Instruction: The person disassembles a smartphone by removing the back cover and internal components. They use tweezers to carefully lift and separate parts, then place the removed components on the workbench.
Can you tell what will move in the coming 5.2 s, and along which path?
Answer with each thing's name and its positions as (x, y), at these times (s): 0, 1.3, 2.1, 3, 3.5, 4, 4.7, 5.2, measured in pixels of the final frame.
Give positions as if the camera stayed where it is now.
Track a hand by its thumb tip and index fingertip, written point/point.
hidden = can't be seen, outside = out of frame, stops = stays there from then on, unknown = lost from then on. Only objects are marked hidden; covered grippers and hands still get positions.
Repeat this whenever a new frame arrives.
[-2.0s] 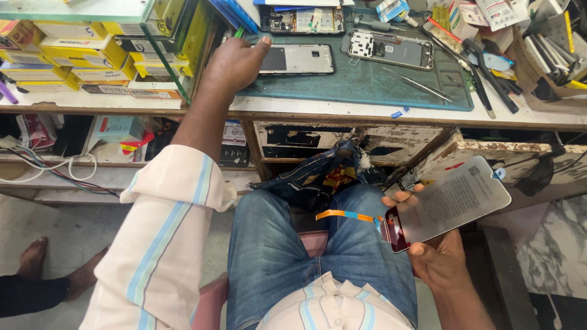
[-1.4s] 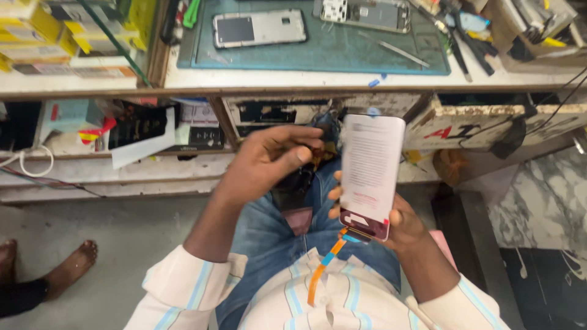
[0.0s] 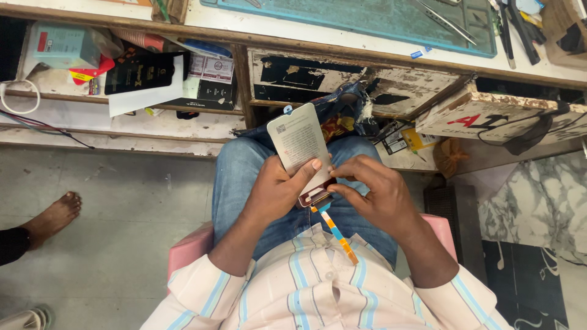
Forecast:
left hand: (318, 163)/(324, 160) (315, 163)/(324, 163) (320, 167)/(322, 171) (317, 164)/(319, 168) (317, 165)/(321, 165) (316, 163)/(321, 168) stops
right hand: (331, 188)/(335, 172) (328, 189)/(331, 176) (333, 189)/(335, 182) (330, 188)/(335, 177) (333, 186)/(343, 179) (332, 185)/(336, 177) stops

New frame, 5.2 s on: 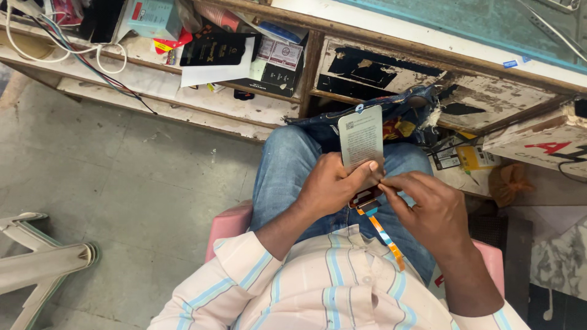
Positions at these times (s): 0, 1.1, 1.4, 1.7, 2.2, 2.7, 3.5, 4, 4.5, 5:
phone display panel with orange flex cable: (362, 154) (350, 143) (343, 135) (341, 134) (341, 135) (342, 136) (343, 141) (349, 144) stops
left hand: (373, 164)/(373, 168) (369, 154)/(375, 151) (365, 149)/(371, 144) (363, 145)/(371, 140) (362, 147)/(368, 143) (363, 146)/(371, 142) (363, 147)/(374, 140) (366, 150)/(375, 142) (363, 148)/(373, 143) (359, 145)/(377, 145)
right hand: (384, 188)/(387, 178) (456, 187)/(455, 177) (390, 205)/(398, 187) (382, 207)/(381, 190) (376, 206)/(374, 193) (376, 196)/(378, 191) (384, 196)/(382, 185) (378, 199)/(372, 194) (372, 191)/(367, 188) (373, 193)/(368, 191)

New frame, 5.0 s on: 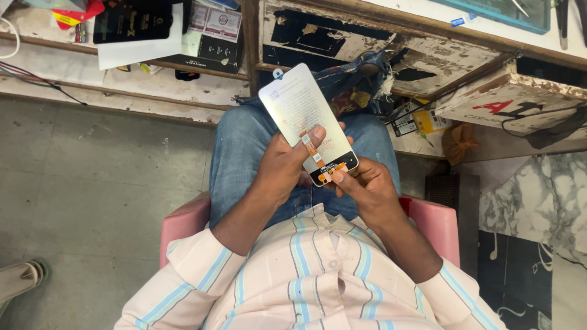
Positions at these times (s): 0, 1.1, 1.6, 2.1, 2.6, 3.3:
left hand: (315, 126)/(336, 125) (334, 161)/(344, 131) (327, 147)/(342, 135) (328, 145)/(342, 135) (327, 145)/(341, 135) (325, 137)/(339, 126)

